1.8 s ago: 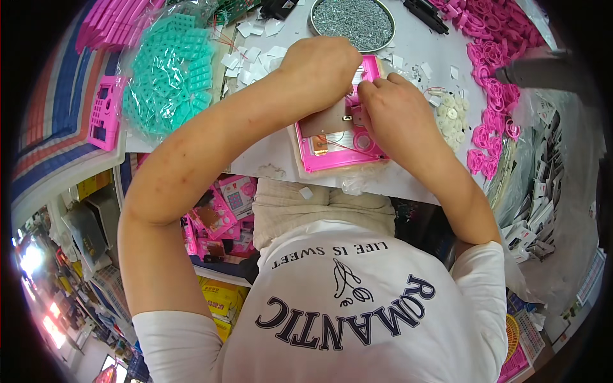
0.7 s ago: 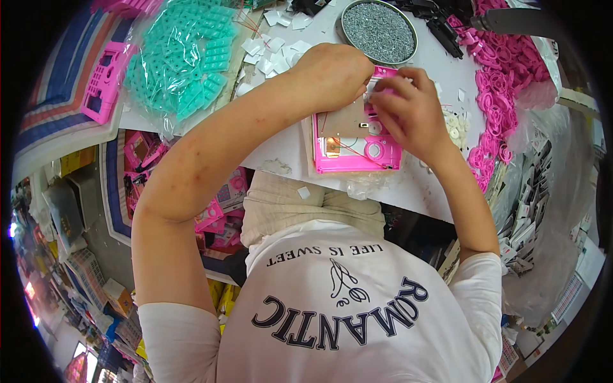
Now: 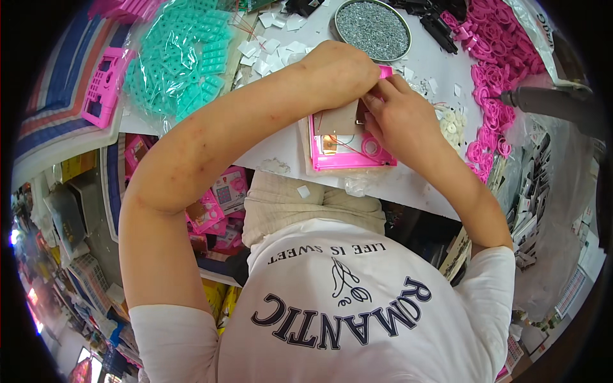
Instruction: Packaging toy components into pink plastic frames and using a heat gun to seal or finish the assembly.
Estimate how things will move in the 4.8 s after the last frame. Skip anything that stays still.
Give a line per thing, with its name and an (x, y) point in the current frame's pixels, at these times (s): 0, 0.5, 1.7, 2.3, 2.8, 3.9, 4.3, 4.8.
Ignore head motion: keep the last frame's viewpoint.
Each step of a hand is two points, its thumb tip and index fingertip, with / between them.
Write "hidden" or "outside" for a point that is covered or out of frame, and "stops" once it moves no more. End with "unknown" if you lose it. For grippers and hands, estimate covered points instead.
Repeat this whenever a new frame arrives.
long black plastic mechanism: (439, 34) (439, 34) (439, 34) (439, 34) (439, 34) (436, 30) (362, 107) (358, 108)
left hand: (352, 83)/(355, 79) (357, 40)/(353, 33) (318, 61)/(316, 57) (327, 50)/(311, 42) (350, 81)/(356, 74) (339, 88)/(337, 85) (327, 84)/(327, 80) (333, 91)/(332, 88)
right hand: (375, 117)/(366, 95) (370, 118)/(365, 93) (376, 126)/(371, 106) (382, 124)/(375, 105) (379, 99)/(378, 85) (425, 33)/(443, 17) (371, 97)/(384, 87) (379, 130)/(381, 91)

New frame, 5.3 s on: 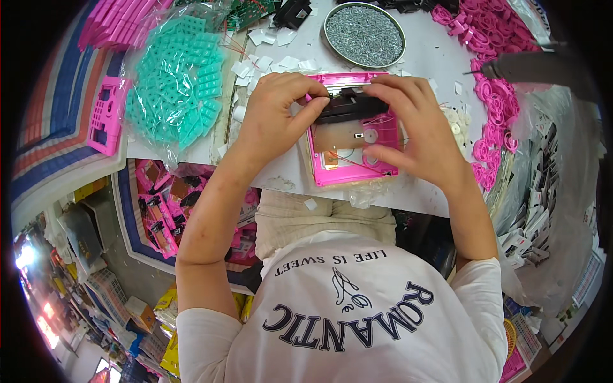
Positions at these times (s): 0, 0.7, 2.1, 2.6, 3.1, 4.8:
gray electric screwdriver: (541, 69) (541, 69) (541, 69) (541, 69) (541, 69) (515, 128)
left hand: (322, 103)/(320, 95) (336, 90)/(334, 83) (338, 88)/(336, 81) (337, 87)/(333, 81) (334, 99)/(332, 93) (358, 113)/(361, 107)
right hand: (376, 129)/(373, 84) (379, 119)/(368, 91) (375, 116)/(366, 89) (372, 115)/(364, 88) (372, 118)/(360, 97) (527, 142)/(488, 76)

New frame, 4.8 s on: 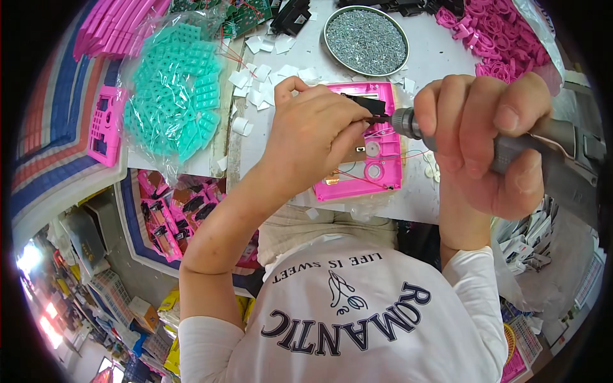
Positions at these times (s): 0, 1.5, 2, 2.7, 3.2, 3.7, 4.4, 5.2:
long black plastic mechanism: (360, 106) (356, 113) (358, 94) (349, 99) (348, 98) (362, 97) stops
gray electric screwdriver: (522, 150) (470, 74) (535, 53) (535, 53) (535, 53) (535, 53) (528, 149) (501, 65)
left hand: (360, 127)/(363, 121) (338, 129)/(333, 106) (336, 128)/(306, 88) (331, 133)/(327, 94) (332, 128)/(328, 98) (363, 47)/(361, 45) (384, 145)/(386, 138) (356, 112)/(359, 93)
right hand: (535, 190)/(504, 118) (349, 121)/(351, 45) (372, 76)/(369, 85) (375, 110)/(352, 84) (370, 112)/(347, 76) (533, 38)/(505, 2) (534, 176)/(522, 69) (436, 48)/(432, 27)

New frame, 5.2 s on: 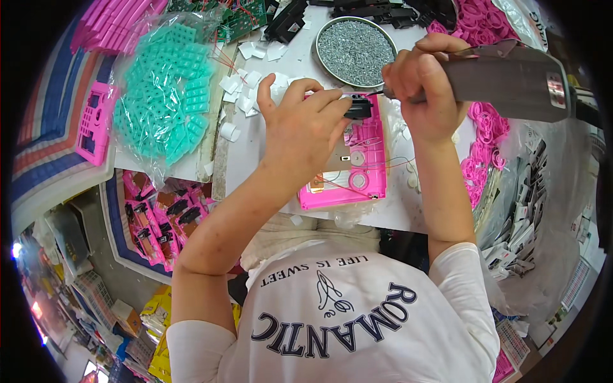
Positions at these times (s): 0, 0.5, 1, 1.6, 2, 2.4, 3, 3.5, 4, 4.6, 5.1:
gray electric screwdriver: (488, 81) (461, 42) (508, 56) stops
pink plastic knob wheel: hidden hidden (452, 40) (396, 199) (352, 158) (360, 154) (355, 152) (333, 147) (331, 148) (331, 148) hidden
pink plastic knob wheel: hidden hidden (445, 36) (446, 73) stops
pink plastic frame with keypad holes: (96, 123) (96, 123) (96, 123) (96, 123) (96, 123) (96, 123) (102, 123) (98, 115) (146, 119) (298, 150) (359, 131)
white printed faceplate: hidden hidden hidden hidden hidden hidden hidden hidden hidden (531, 189) (335, 156)
left hand: (343, 122)/(347, 103) (342, 125)/(348, 99) (197, 255)/(181, 228) (398, 183)/(399, 182) (341, 185)/(336, 161) (344, 209)/(346, 167) (109, 117)/(82, 94) (100, 120)/(76, 98) (49, 126)/(34, 127) (231, 161)/(254, 137) (315, 163)/(313, 125)
right hand: (426, 63)/(424, 43) (403, 66)/(374, 36) (453, 48)/(463, 38) (414, 194)/(419, 178) (365, 153)/(370, 148) (364, 155)/(364, 142) (359, 171)/(359, 159) (347, 172)/(348, 159) (519, 216)/(529, 215) (544, 229)/(552, 215) (406, 188)/(437, 131)

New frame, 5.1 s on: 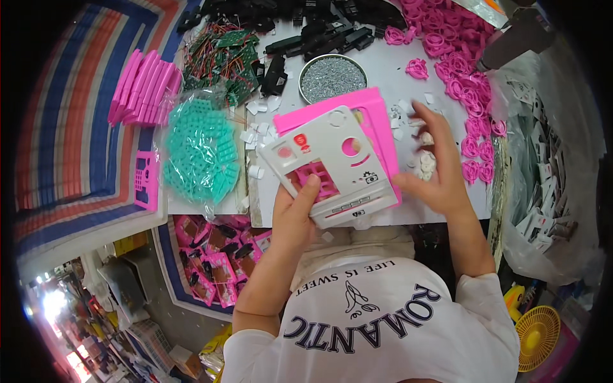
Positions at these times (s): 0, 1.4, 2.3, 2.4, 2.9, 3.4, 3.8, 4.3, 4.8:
pink plastic frame with keypad holes: (345, 144) (335, 147) (309, 142) (309, 141) (318, 159) (333, 142) (341, 170) (328, 135) (341, 169)
white printed faceplate: (330, 168) (327, 166) (296, 153) (295, 153) (315, 171) (330, 150) (337, 182) (320, 146) (341, 169)
left hand: (314, 175)/(310, 149) (343, 183)/(277, 144) (276, 170)/(244, 144) (271, 170)/(241, 144) (255, 145)/(278, 143) (272, 162)/(292, 170) (292, 197)/(303, 192) (279, 164)/(285, 159) (301, 191)/(311, 174)
right hand: (390, 174)/(403, 121) (351, 167)/(343, 137) (356, 213)/(332, 160) (353, 214)/(331, 163) (359, 209)/(348, 171) (371, 190)/(361, 157) (373, 164)/(365, 135) (367, 151)/(361, 108) (389, 180)/(370, 165)

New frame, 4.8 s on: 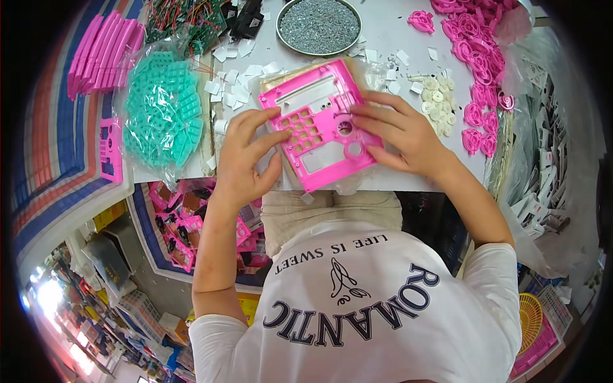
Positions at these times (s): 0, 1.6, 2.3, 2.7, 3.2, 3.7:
white printed faceplate: (322, 124) (313, 100) stops
small white plastic disc: hidden (369, 164) (350, 123) (370, 128) (376, 130) (370, 129)
left hand: (273, 150)/(285, 129) (359, 152)/(362, 179) (313, 147)/(316, 149) (347, 135)/(340, 118) (353, 144)/(342, 124) (351, 145)/(344, 121)
right hand: (379, 140)/(358, 121) (367, 169)/(366, 160) (356, 120)/(359, 112) (377, 123)/(378, 114) (384, 126)/(387, 119) (376, 126)/(379, 119)

